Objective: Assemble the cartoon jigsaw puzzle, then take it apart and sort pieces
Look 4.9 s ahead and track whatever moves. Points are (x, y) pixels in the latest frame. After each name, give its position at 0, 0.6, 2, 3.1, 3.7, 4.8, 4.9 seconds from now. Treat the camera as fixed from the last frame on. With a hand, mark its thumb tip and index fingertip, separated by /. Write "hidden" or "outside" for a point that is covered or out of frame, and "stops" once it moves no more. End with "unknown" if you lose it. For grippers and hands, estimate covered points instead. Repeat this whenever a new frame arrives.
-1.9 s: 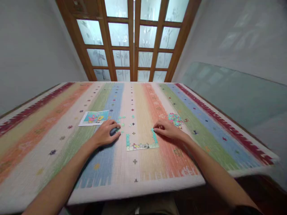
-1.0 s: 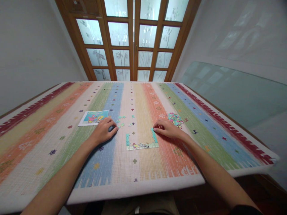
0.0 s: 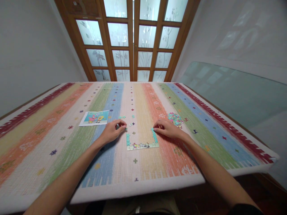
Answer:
turquoise puzzle edge piece: (125, 127) (128, 131) stops
left hand: (125, 126)/(126, 127) (128, 131)/(127, 133) (129, 142)/(126, 132) (129, 154)/(127, 134) (114, 132)/(116, 125) (113, 126)/(115, 126) (113, 126)/(116, 127)
right hand: (154, 130)/(155, 131) (154, 130)/(155, 131) (157, 144)/(154, 130) (158, 147)/(154, 131) (153, 139)/(153, 131) (139, 130)/(139, 131) (134, 129)/(135, 130)

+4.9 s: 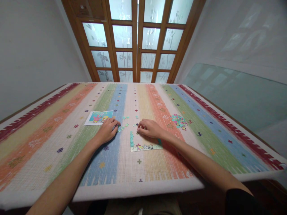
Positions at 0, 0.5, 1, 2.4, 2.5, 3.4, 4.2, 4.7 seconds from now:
turquoise puzzle piece: (128, 118) (128, 118) (126, 121) (133, 130) (133, 132) (133, 132) (133, 132) (135, 132)
left hand: (117, 126)/(120, 127) (116, 132)/(119, 131) (117, 134)/(119, 131) (129, 137)/(129, 134) (131, 138)/(130, 136) stops
right hand: (138, 130)/(139, 131) (128, 126)/(125, 125) (127, 128)/(124, 127) (134, 131)/(134, 131) (134, 133)/(134, 133) (134, 133)/(133, 133) (134, 132)/(133, 133) (137, 132)/(137, 131)

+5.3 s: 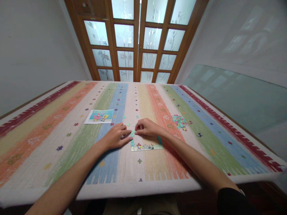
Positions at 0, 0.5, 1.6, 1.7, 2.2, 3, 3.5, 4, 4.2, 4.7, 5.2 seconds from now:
turquoise puzzle piece: (128, 125) (128, 125) (128, 125) (128, 124) (133, 126) (139, 127) (139, 127) (139, 127) (139, 127) hidden hidden
pale green puzzle piece: hidden hidden (122, 128) (122, 128) (121, 127) (125, 129) (125, 129) (125, 129) (124, 129) (131, 129) (134, 130)
left hand: (132, 138)/(130, 137) (132, 137)/(130, 137) (119, 131)/(119, 129) (119, 131)/(119, 130) (122, 131)/(122, 128) (122, 131)/(122, 130) (120, 132)/(119, 131) (121, 131)/(121, 132) (121, 131)/(122, 129) (130, 131)/(130, 129) (132, 131)/(132, 131)
right hand: (135, 134)/(136, 133) (136, 131)/(136, 132) (135, 125)/(131, 124) (131, 126)/(127, 124) (134, 127)/(134, 126) (145, 128)/(144, 129) (143, 127)/(143, 129) (144, 128)/(143, 129) (143, 127)/(142, 128) (138, 131)/(136, 130) (138, 130)/(135, 130)

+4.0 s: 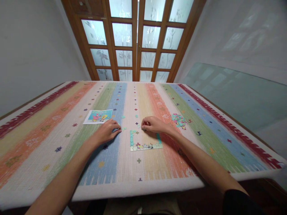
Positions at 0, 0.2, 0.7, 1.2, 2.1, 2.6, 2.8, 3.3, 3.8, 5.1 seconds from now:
turquoise puzzle piece: (139, 127) (139, 127) hidden hidden (141, 129) (143, 131) (143, 130) (140, 131) stops
pale green puzzle piece: (124, 129) (123, 129) (130, 128) (133, 129) hidden hidden hidden hidden hidden hidden
left hand: (121, 131)/(121, 132) (121, 130)/(121, 129) (129, 131)/(129, 128) (131, 131)/(132, 131) (132, 137)/(137, 134) (132, 137)/(138, 135) (133, 137)/(138, 135) (133, 137)/(138, 134) (133, 137)/(139, 134) (118, 126)/(118, 126)
right hand: (143, 127)/(142, 129) (143, 127)/(141, 128) (137, 131)/(135, 129) (137, 130)/(134, 130) (142, 127)/(142, 127) (145, 132)/(144, 131) (145, 132)/(144, 130) (142, 132)/(142, 131) (141, 132)/(141, 132) (145, 133)/(145, 131)

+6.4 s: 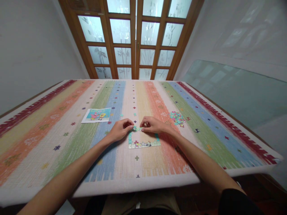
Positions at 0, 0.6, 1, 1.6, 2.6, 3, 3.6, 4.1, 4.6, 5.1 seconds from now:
turquoise puzzle piece: (135, 127) (140, 127) (142, 128) stops
left hand: (133, 127)/(133, 127) (137, 129)/(140, 128) (138, 135)/(143, 134) (137, 143)/(139, 135) (132, 151)/(135, 128) stops
right hand: (142, 130)/(142, 129) (143, 125)/(141, 126) (144, 127)/(143, 128) (144, 130)/(143, 129) (160, 148)/(152, 125) (160, 147)/(153, 126) (159, 147)/(152, 129) stops

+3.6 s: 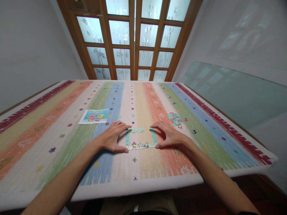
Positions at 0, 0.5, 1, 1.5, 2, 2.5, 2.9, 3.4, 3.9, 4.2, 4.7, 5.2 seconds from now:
left hand: (128, 154)/(132, 130) (128, 152)/(132, 130) (128, 152)/(132, 129) (128, 152)/(132, 129) (128, 152)/(132, 129) (129, 150)/(132, 129) (127, 132)/(126, 124) (119, 130)/(118, 128) (121, 127)/(119, 128) (122, 126)/(120, 119) (122, 125)/(122, 122) (128, 123)/(128, 121)
right hand: (157, 148)/(150, 130) (157, 147)/(150, 133) (157, 147)/(150, 131) (157, 148)/(150, 132) (157, 148)/(151, 132) (157, 146)/(151, 132) (155, 138)/(151, 129) (153, 134)/(152, 131) (152, 133)/(151, 131) (146, 129)/(145, 129) (135, 119)/(131, 118) (139, 121)/(134, 119)

